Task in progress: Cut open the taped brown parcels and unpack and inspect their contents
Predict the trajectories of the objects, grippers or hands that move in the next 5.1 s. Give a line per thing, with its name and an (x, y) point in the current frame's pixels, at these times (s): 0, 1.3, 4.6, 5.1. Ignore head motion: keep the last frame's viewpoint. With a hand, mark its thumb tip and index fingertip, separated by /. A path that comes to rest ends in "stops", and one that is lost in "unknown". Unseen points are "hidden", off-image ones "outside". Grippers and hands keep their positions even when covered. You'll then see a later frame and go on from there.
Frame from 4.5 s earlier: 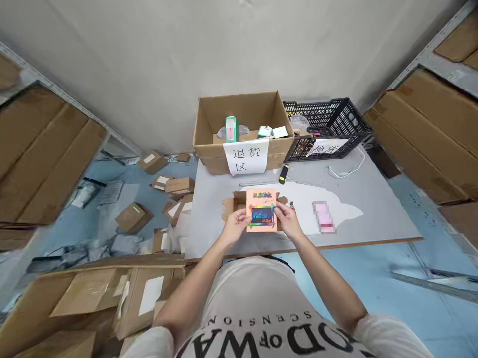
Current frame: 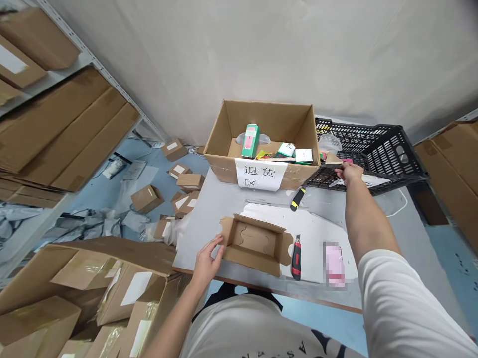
left hand: (222, 247)/(223, 240) (225, 250)/(229, 250) unknown
right hand: (344, 163)/(342, 162) (273, 273)/(272, 261) unknown

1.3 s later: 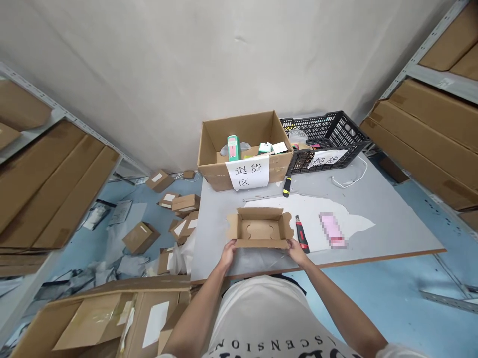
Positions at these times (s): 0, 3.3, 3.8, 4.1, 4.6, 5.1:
taped brown parcel with white labels: hidden hidden hidden outside outside (148, 323)

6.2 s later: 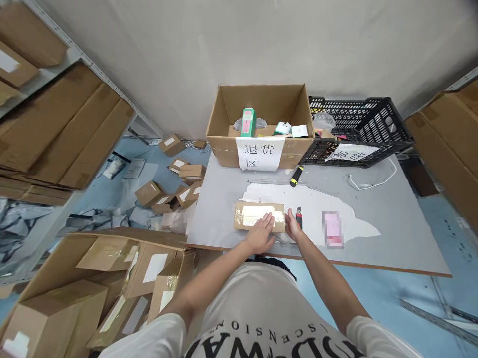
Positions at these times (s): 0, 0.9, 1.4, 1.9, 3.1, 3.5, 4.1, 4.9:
left hand: (274, 239)/(277, 217) (235, 217)/(236, 206) (238, 224)/(237, 212) (238, 223)/(240, 215) (236, 215)/(237, 205) (237, 215)/(237, 205) (237, 226)/(237, 214) (235, 212)/(236, 204)
right hand: (289, 208)/(276, 208) (287, 219)/(281, 209) (274, 229)/(276, 216) (275, 229)/(277, 218) (276, 212)/(277, 215) (276, 211)/(275, 213) unknown

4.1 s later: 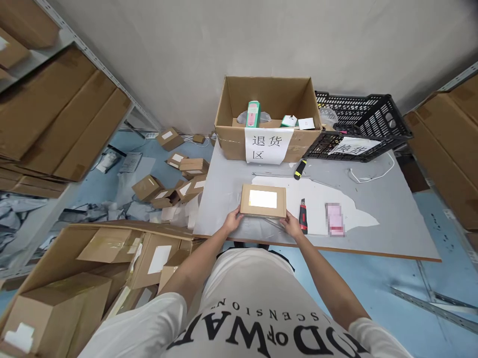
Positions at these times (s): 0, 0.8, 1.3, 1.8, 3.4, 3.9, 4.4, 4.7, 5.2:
left hand: (245, 216)/(243, 205) (244, 202)/(244, 195) (245, 199)/(245, 196) (241, 209)/(240, 199) (246, 204)/(245, 201) (242, 219)/(238, 206) (244, 216)/(245, 207) (242, 197)/(243, 192) (244, 195)/(245, 198)

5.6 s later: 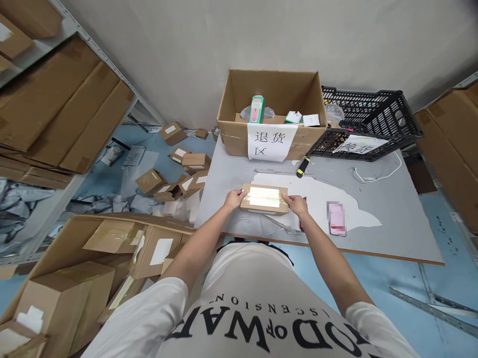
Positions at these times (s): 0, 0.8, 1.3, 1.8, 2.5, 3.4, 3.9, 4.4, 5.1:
left hand: (246, 193)/(246, 196) (254, 208)/(252, 191) (260, 226)/(263, 208) (259, 225)/(263, 207) (259, 217)/(264, 203) (262, 213)/(261, 197) (263, 213)/(261, 197) unknown
right hand: (283, 196)/(284, 200) (297, 219)/(304, 213) (300, 220)/(305, 214) unknown

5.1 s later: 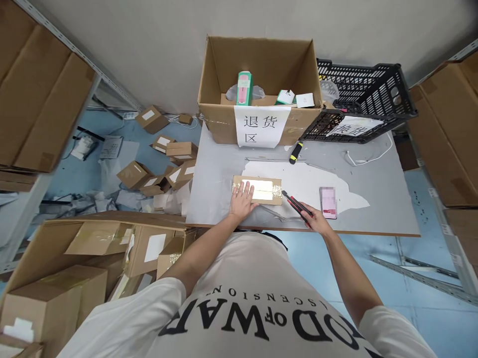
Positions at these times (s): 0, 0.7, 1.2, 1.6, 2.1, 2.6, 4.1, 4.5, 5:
red and black utility knife: (297, 206) (302, 216) (258, 191) (253, 189) (254, 190) (262, 189) (297, 192) (291, 191) (276, 160)
left hand: (259, 204)/(254, 187) (257, 203)/(254, 187) (245, 211)/(250, 199) (244, 211)/(250, 199) (243, 213)/(250, 200) (243, 213)/(250, 199) (232, 183)/(235, 180) (225, 179)/(241, 182) (222, 198)/(234, 197)
right hand: (301, 212)/(297, 202) (308, 223)/(307, 212) (268, 198)/(261, 187) (258, 193)/(249, 186) (265, 193)/(253, 187) (272, 190)/(259, 188) (297, 195)/(295, 194) (292, 191)/(289, 191) (276, 161)/(274, 162)

